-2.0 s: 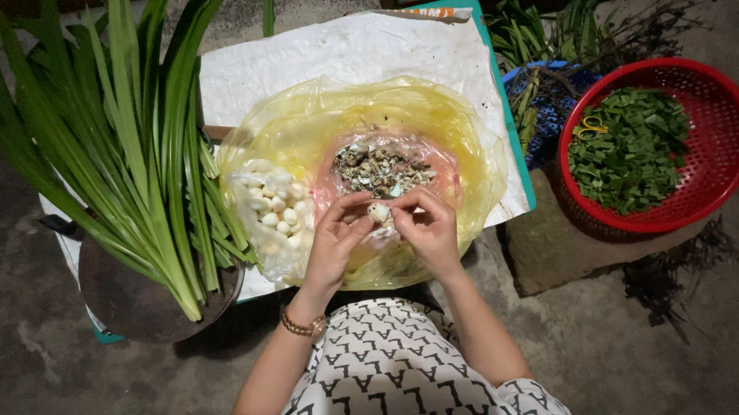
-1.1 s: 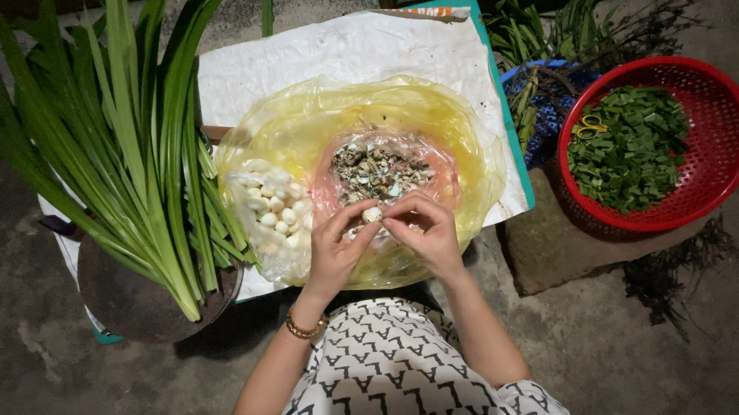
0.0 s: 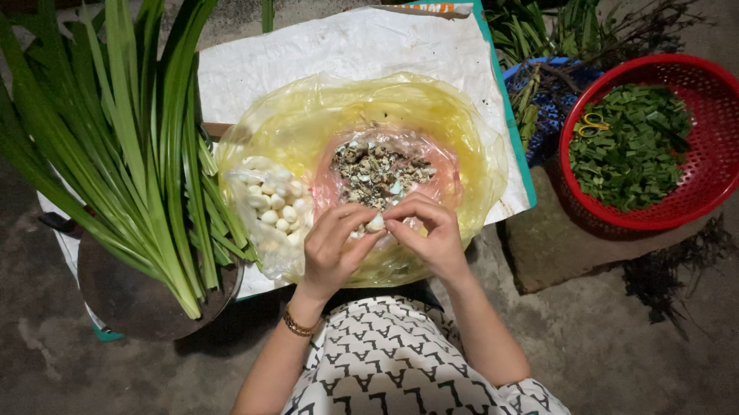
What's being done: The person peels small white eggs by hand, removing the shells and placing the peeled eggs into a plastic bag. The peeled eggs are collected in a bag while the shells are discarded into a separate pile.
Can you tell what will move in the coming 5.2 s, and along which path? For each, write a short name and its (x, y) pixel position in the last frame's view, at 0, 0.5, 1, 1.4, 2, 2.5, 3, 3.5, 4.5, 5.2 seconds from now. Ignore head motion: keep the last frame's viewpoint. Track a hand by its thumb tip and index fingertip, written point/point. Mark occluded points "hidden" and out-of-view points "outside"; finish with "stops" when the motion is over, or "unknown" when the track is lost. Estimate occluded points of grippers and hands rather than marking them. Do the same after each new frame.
left hand: (379, 230)/(370, 211) (379, 236)/(375, 218) (382, 234)/(374, 212) (373, 227)/(372, 201) (380, 227)/(373, 203) (379, 229)/(371, 207) (385, 236)/(388, 203) (374, 240)/(387, 207) (380, 233)/(371, 207) (378, 236)/(372, 209)
right hand: (390, 227)/(387, 219) (394, 228)/(389, 219) (395, 225)/(393, 222) (400, 213)/(400, 210) (390, 223)/(388, 214) (392, 220)/(390, 213) (398, 209)/(396, 208) (406, 202)/(406, 200) (390, 226)/(387, 217) (393, 222)/(391, 218)

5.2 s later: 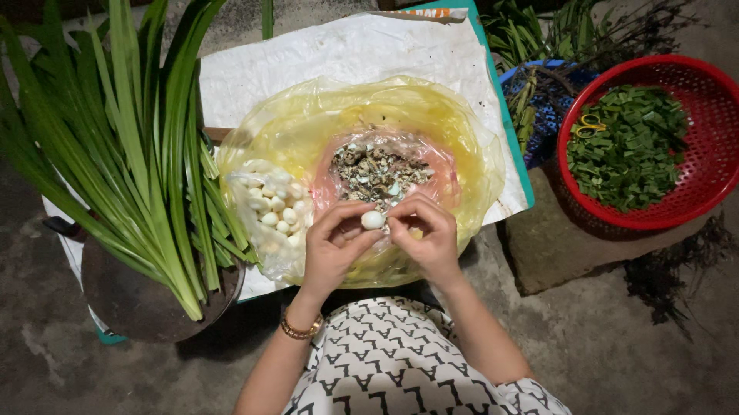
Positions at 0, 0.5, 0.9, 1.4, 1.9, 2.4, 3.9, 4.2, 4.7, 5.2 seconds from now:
small quail egg: (372, 220) (374, 219) (371, 221) (370, 225) (373, 225) (371, 215) (369, 213) (363, 208) (365, 211) (366, 215)
left hand: (377, 235)/(371, 208) (370, 233)/(374, 204) (378, 235)/(368, 211) (371, 230)/(365, 213) (373, 231)/(367, 214) (372, 229)/(374, 205) (373, 230)/(370, 200) (362, 223)/(366, 193) (371, 226)/(365, 201) (374, 227)/(364, 204)
right hand: (391, 221)/(390, 217) (401, 207)/(401, 206) (390, 224)/(387, 217) (386, 228)/(383, 217) (386, 223)/(384, 216) (398, 219)/(392, 214) (392, 215)/(387, 203) (396, 209)/(395, 203) (384, 221)/(382, 213) (382, 223)/(379, 215)

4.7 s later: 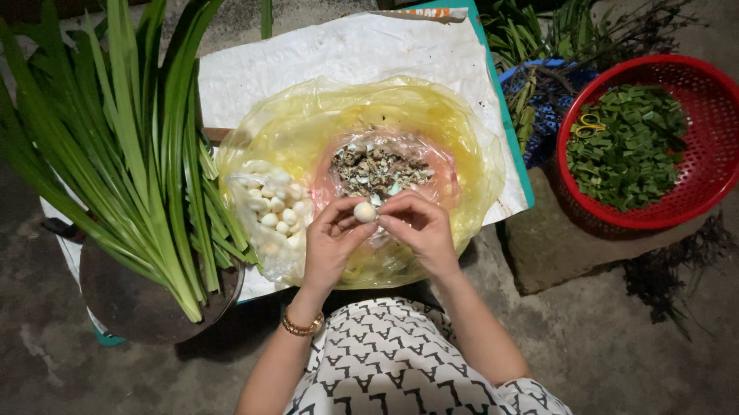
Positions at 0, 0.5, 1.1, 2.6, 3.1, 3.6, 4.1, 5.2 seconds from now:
small quail egg: (365, 212) (365, 216) (366, 213) (311, 208) hidden hidden hidden hidden
left hand: (371, 227)/(364, 202) (373, 227)/(364, 204) (370, 229)/(367, 202) (321, 217)/(310, 194) (276, 209)/(258, 188) (312, 226)/(308, 209) (364, 225)/(363, 205) (376, 223)/(378, 208)
right hand: (383, 222)/(381, 213) (382, 224)/(378, 216) (391, 214)/(388, 214) (410, 199)/(404, 189) (392, 193)/(383, 186) (358, 207)/(353, 200) (382, 220)/(383, 203) (394, 218)/(393, 209)

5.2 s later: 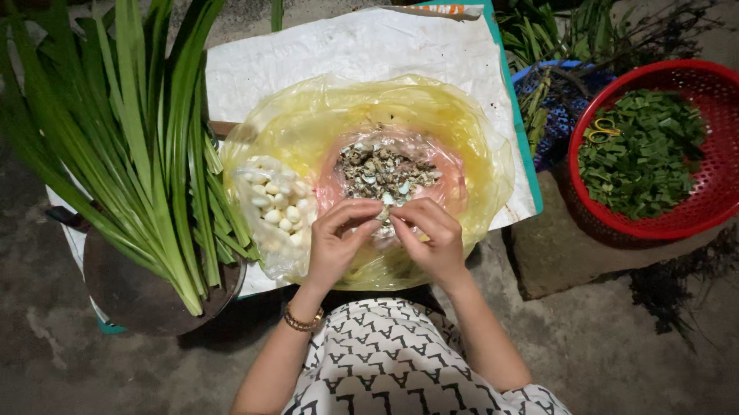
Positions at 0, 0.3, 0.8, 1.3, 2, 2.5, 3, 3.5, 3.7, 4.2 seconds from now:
small quail egg: (383, 213) (381, 217) (381, 219) (381, 221) (377, 220) (380, 223) (378, 222) (370, 220) (370, 222) (377, 225)

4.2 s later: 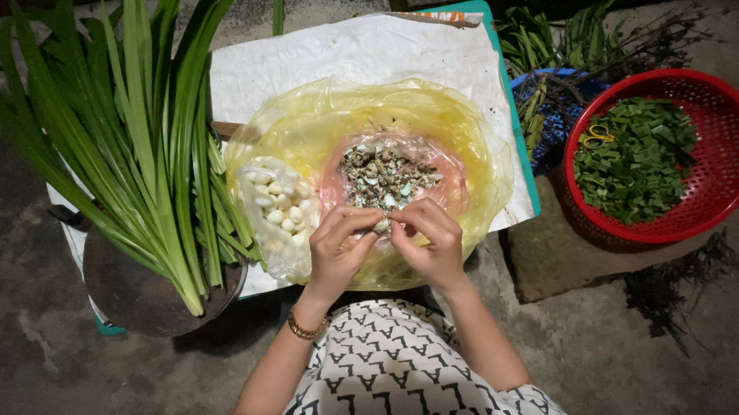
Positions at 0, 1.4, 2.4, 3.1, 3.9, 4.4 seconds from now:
left hand: (375, 233)/(376, 216) (382, 235)/(386, 215) (368, 222)/(377, 208) (377, 229)/(381, 212) (390, 235)/(394, 205) (381, 226)/(387, 210)
right hand: (394, 224)/(391, 214) (403, 222)/(404, 220) (396, 226)/(393, 218) (398, 223)/(397, 219) (408, 221)/(408, 221) (410, 220)/(411, 221)

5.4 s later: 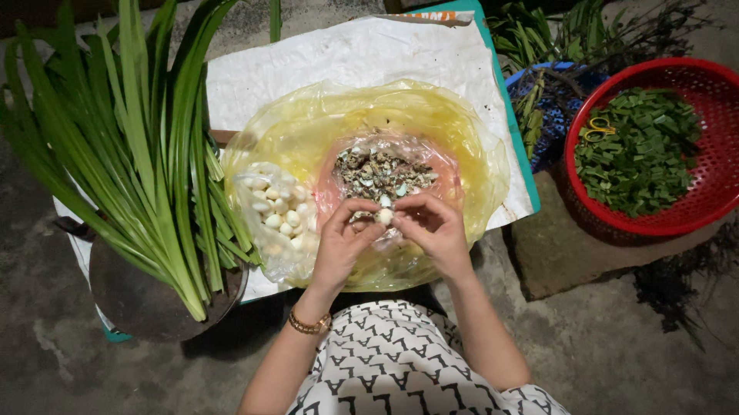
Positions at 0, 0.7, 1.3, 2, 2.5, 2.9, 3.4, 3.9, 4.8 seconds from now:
small quail egg: (385, 216) (378, 217) (373, 209) (369, 203) (368, 195) (366, 199) (366, 200) (339, 218) hidden
pale blue eggshell strip: hidden hidden (394, 210) (397, 212) (403, 205) (414, 215) (433, 234) hidden hidden
left hand: (380, 227)/(376, 208) (364, 217)/(379, 209) (369, 215)/(383, 198) (374, 214)/(375, 194) (362, 207)/(369, 190) (370, 209)/(368, 192) (366, 208)/(364, 192) (347, 227)/(335, 200) (362, 215)/(356, 211)
right hand: (396, 221)/(396, 207) (402, 217)/(402, 198) (409, 215)/(411, 196) (419, 220)/(419, 199) (430, 218)/(432, 199) (444, 228)/(449, 207) (454, 243)/(459, 221) (409, 213)/(414, 190) (365, 181)/(365, 167)

